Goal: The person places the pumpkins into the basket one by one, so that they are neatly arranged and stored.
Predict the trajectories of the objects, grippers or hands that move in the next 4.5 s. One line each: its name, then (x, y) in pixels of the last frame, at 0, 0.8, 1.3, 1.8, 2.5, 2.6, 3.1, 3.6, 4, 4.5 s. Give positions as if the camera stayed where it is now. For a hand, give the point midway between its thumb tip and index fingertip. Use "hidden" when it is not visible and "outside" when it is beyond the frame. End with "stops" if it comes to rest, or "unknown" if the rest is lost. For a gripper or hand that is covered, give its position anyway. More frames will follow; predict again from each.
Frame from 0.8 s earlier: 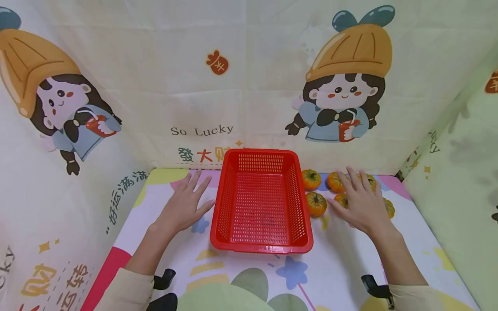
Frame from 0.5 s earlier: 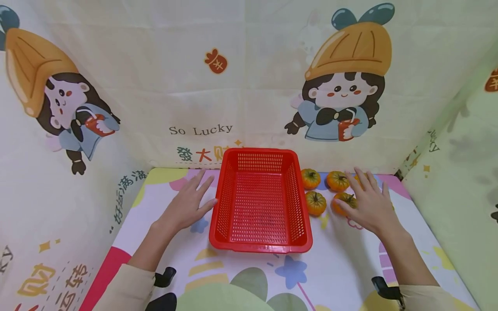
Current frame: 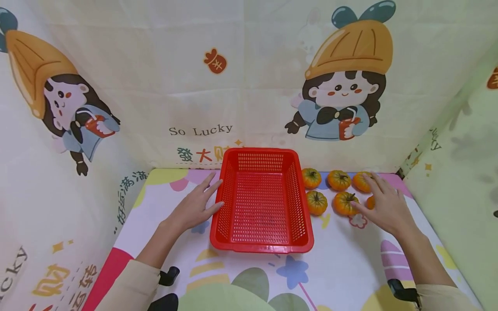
small orange pumpkin: (376, 204) (376, 204) (380, 206) (380, 206) (381, 207) (381, 206) (382, 204) (371, 190) (352, 179) (326, 173)
right hand: (359, 190) (379, 197) (383, 201) stops

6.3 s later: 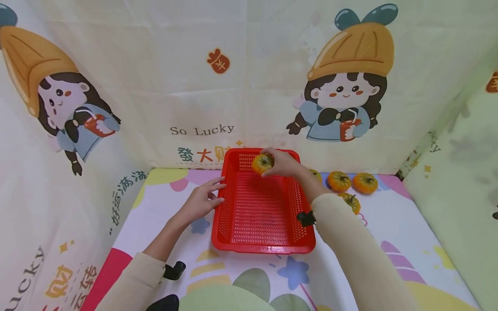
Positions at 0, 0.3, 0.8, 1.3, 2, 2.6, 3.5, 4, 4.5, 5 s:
small orange pumpkin: (263, 164) (256, 168) (251, 172) (249, 175) stops
right hand: (260, 165) (253, 168) (249, 173) (247, 175) (244, 175) (244, 175) (255, 166) (268, 156) (290, 161) (315, 177)

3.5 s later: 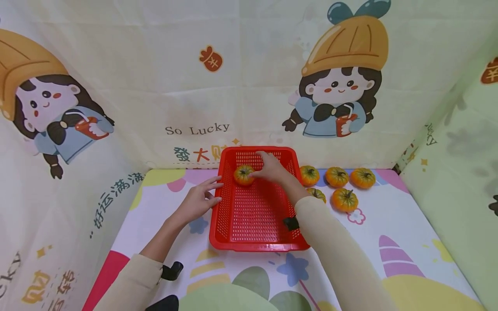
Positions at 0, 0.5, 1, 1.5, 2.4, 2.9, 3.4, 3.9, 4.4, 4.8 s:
small orange pumpkin: (344, 200) (344, 200) (344, 200) (344, 200) (344, 200) (344, 200) (344, 199) (346, 200) (345, 194) (339, 187)
right hand: (252, 164) (265, 154) (286, 158) (312, 173) (343, 196) (345, 198) (345, 200) (345, 199) (344, 193) (338, 187)

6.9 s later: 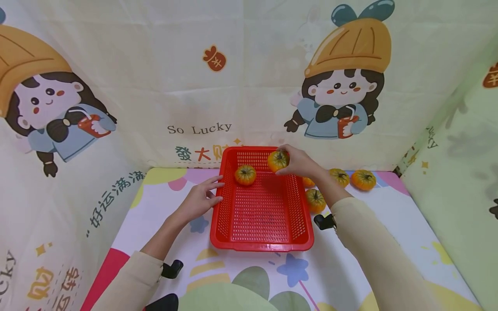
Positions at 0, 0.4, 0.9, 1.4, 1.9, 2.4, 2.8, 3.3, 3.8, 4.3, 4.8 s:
small orange pumpkin: (278, 162) (271, 163) (269, 167) (268, 172) (268, 174) stops
right hand: (277, 162) (270, 163) (268, 167) (267, 172) (266, 173) (266, 174) (266, 174) (267, 170) (270, 162) (276, 151) (299, 159)

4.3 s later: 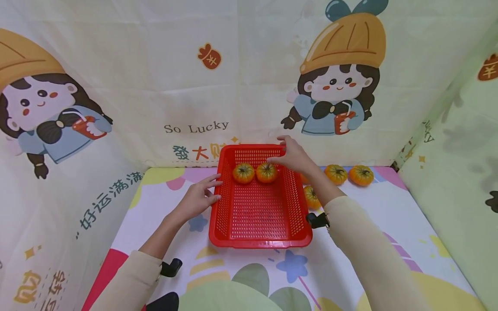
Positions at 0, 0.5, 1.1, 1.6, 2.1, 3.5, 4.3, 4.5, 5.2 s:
small orange pumpkin: (313, 198) (313, 198) (313, 198) (315, 199) (315, 197) (322, 175) (295, 170) (286, 170) (260, 172)
right hand: (273, 149) (296, 156) (315, 183) (315, 195) (312, 196) (321, 175) (293, 170) (284, 171) (257, 172)

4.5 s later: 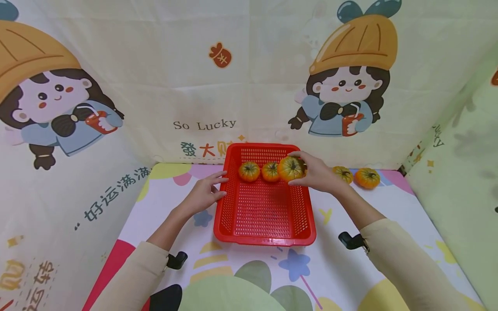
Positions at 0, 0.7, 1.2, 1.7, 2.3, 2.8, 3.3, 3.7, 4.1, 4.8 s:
small orange pumpkin: (291, 169) (265, 170) (253, 180) (250, 189) stops
right hand: (289, 170) (262, 170) (250, 182) (247, 191) (245, 193) (245, 193) (245, 192) (248, 191) (254, 185) (283, 164)

